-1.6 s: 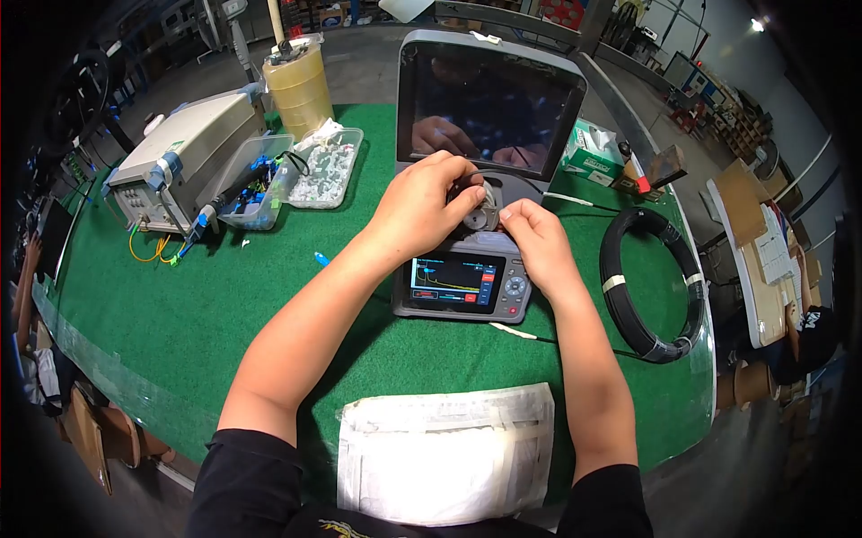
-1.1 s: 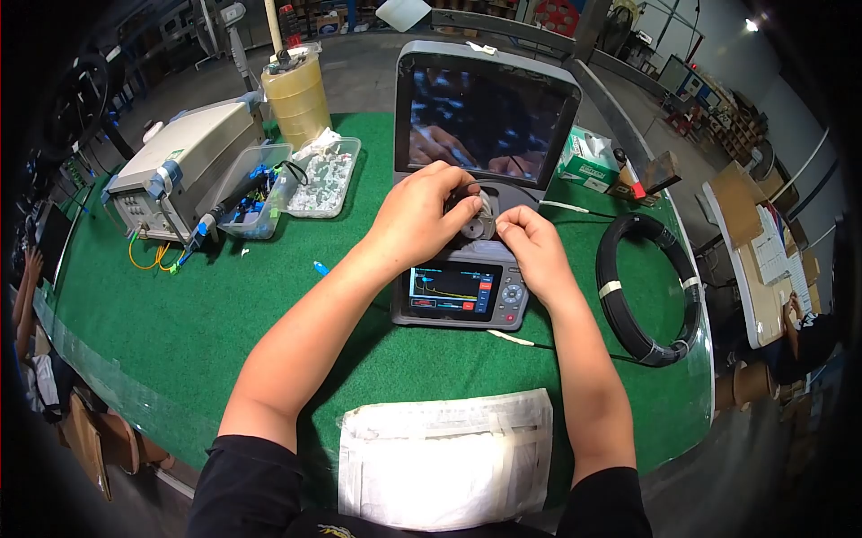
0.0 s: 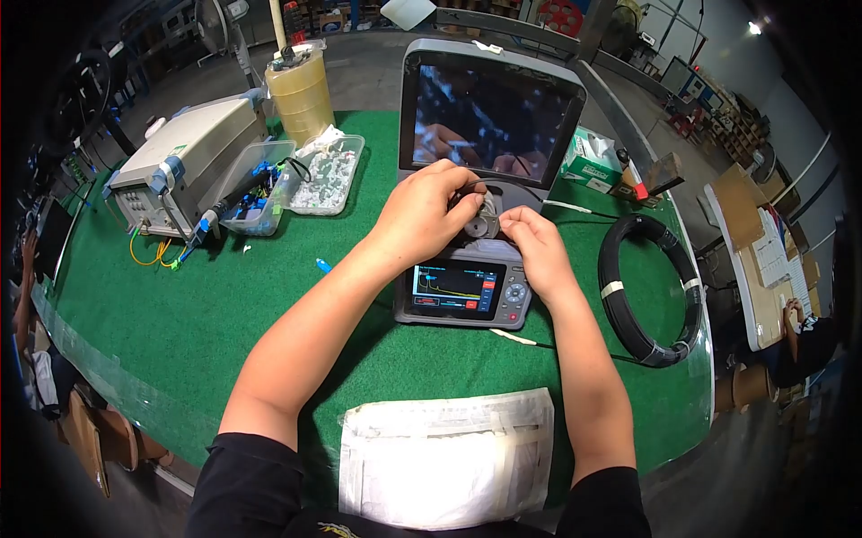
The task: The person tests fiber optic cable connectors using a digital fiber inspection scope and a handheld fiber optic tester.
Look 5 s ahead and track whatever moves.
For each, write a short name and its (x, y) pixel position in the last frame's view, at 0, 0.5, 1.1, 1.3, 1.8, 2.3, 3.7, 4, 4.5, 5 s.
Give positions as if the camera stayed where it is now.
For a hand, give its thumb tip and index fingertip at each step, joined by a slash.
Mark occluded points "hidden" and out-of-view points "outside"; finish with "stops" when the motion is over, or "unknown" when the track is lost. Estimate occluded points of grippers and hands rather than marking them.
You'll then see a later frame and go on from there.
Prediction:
left hand: (479, 200)/(472, 187) (480, 199)/(474, 185) (479, 200)/(468, 188) (481, 199)/(473, 187) (476, 200)/(467, 189) (480, 201)/(473, 188) (479, 212)/(452, 208) (481, 206)/(448, 215) stops

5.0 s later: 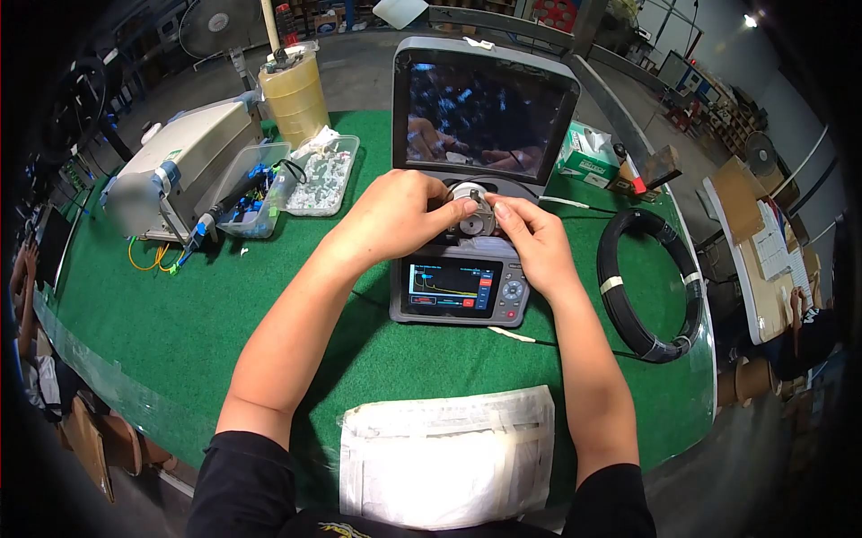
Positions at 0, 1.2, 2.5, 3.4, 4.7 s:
left hand: (474, 209)/(438, 215) (417, 292)/(408, 232) stops
right hand: (497, 207)/(485, 202) (510, 280)/(528, 237) (515, 282)/(526, 238) (523, 294)/(530, 237) (522, 295)/(529, 237)

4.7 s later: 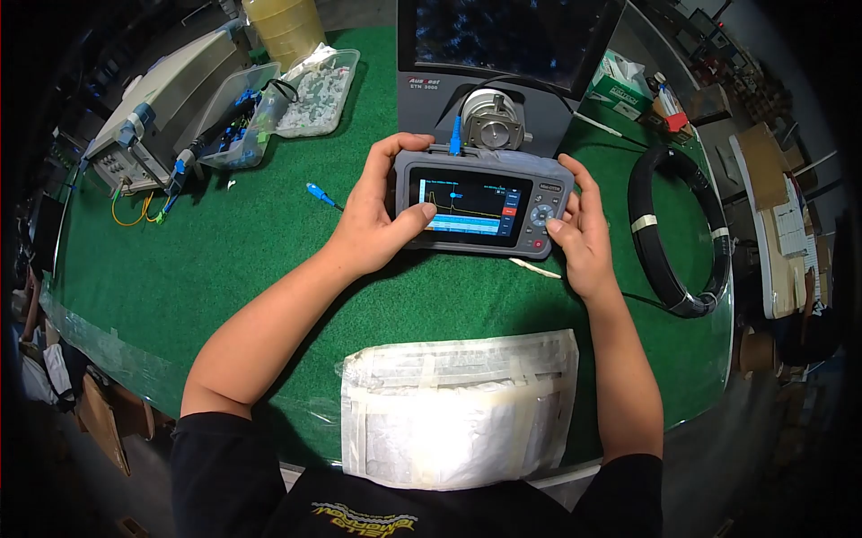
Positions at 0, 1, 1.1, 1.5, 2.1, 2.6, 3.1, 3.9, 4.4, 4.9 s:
left hand: (429, 209)/(421, 140) (438, 192)/(421, 143) (436, 190)/(421, 143) (433, 200)/(420, 142) (456, 206)/(419, 140) (464, 209)/(420, 141) (466, 210)/(417, 138) (469, 212)/(416, 139) (464, 197)/(421, 140) (457, 192)/(421, 141)

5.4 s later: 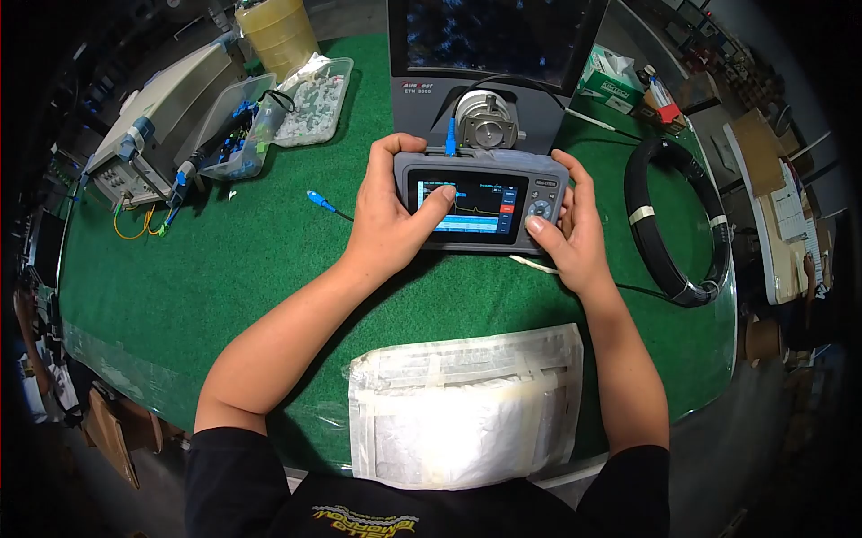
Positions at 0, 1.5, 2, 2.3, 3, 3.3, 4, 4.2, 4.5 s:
left hand: (448, 192)/(419, 147) (412, 181)/(419, 142) (429, 208)/(417, 143) (433, 210)/(419, 141) (450, 210)/(417, 145) (452, 210)/(416, 143) (460, 209)/(417, 142) stops
right hand: (530, 218)/(554, 155) (550, 213)/(554, 153) stops

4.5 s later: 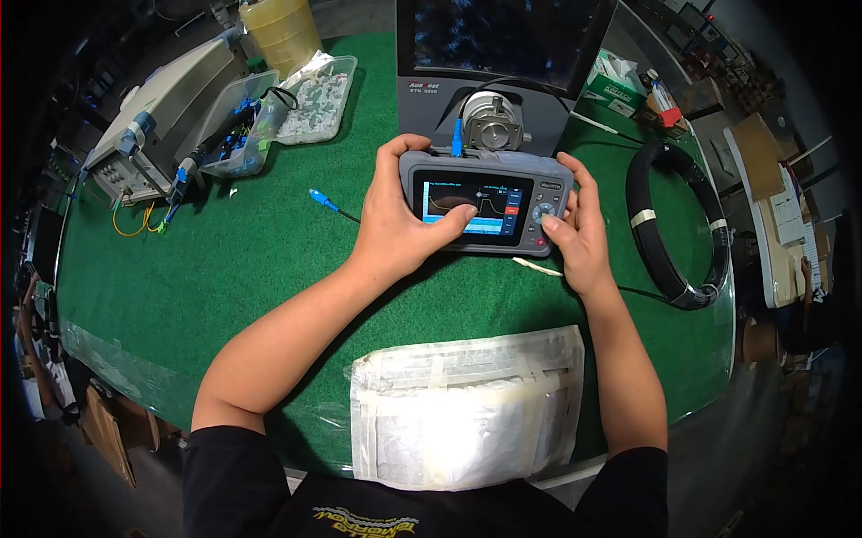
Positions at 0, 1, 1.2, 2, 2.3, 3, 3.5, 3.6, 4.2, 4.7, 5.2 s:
left hand: (468, 211)/(423, 142) (472, 211)/(422, 144) (473, 211)/(421, 142) (476, 212)/(420, 143) (475, 212)/(421, 143) (475, 211)/(421, 142) (431, 193)/(420, 142) (428, 195)/(420, 142) (434, 189)/(422, 143) (422, 190)/(420, 141) (439, 189)/(423, 142)

